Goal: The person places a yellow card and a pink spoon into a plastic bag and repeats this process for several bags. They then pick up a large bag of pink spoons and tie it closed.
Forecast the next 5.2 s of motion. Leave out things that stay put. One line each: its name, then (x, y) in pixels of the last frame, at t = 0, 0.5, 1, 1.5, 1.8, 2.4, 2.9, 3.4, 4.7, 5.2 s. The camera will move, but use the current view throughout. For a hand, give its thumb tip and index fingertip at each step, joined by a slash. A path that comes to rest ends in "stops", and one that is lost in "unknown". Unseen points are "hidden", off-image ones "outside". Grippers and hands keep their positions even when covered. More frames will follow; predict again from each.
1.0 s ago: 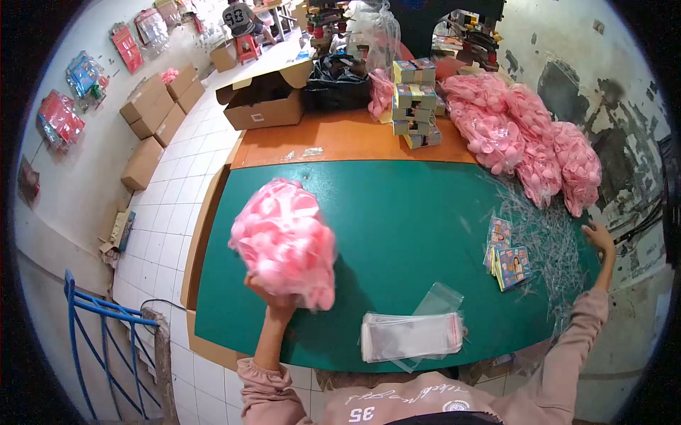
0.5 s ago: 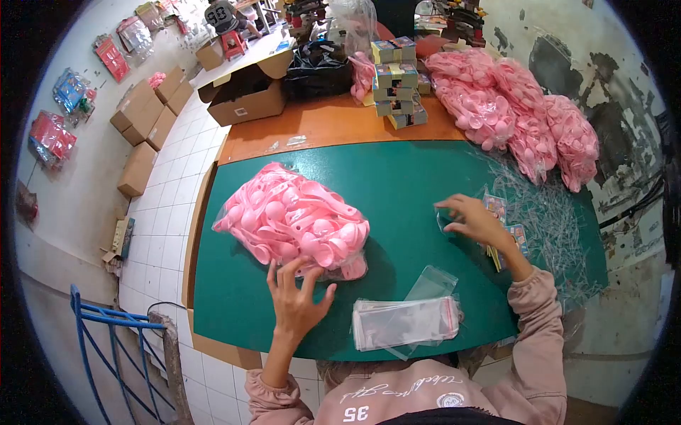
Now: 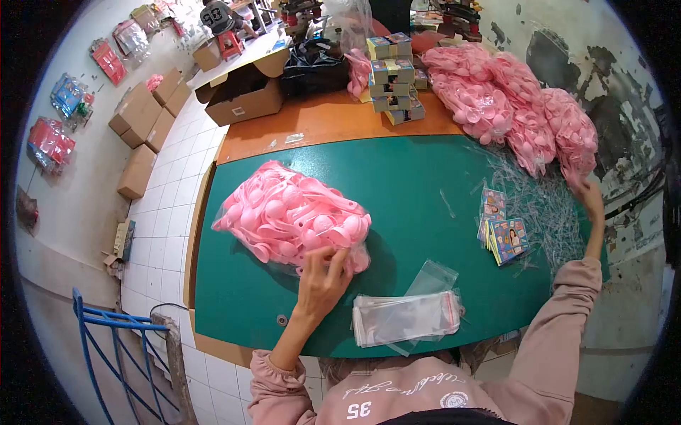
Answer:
left hand: (351, 268)/(347, 249) (350, 247)/(345, 236) (344, 243)/(343, 248) (354, 266)/(351, 256) (349, 272)/(349, 258) (347, 270)/(339, 259) (349, 269)/(345, 256) (350, 257)/(346, 245) stops
right hand: (570, 190)/(569, 188) (440, 235)/(439, 229) (362, 257)/(359, 242) (355, 259)/(357, 245) (356, 268)/(358, 253) (352, 271)/(352, 260) (353, 270)/(352, 255) (358, 255)/(359, 238) (355, 259)/(355, 243) (359, 267)/(357, 247)

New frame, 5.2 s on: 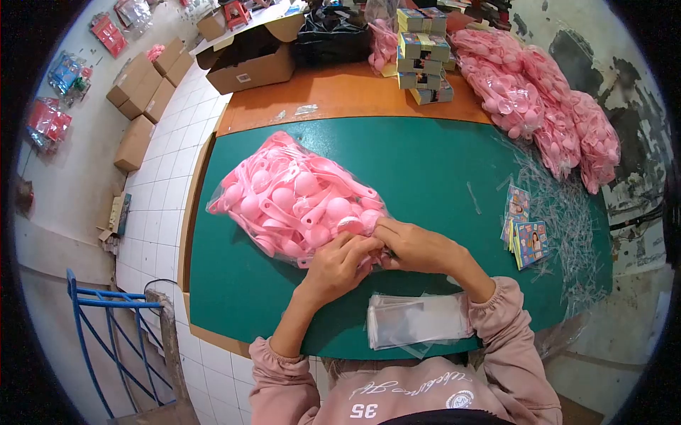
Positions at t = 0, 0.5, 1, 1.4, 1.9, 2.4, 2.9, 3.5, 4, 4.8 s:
left hand: (370, 258)/(375, 243) (366, 255)/(366, 243) (366, 253)/(368, 234) (365, 252)/(363, 234) (368, 253)/(367, 245) (365, 247)/(364, 235) (366, 251)/(369, 233) (355, 255)/(351, 253) (358, 257)/(353, 255) (324, 268)/(321, 272)
right hand: (380, 265)/(379, 243) (376, 245)/(381, 229) (374, 248)/(376, 232) (377, 246)/(376, 234) (374, 256)/(374, 240) (375, 245)/(379, 229) (371, 246)/(375, 230) (368, 253)/(370, 238) (361, 252)/(362, 242) (387, 198)/(388, 193)

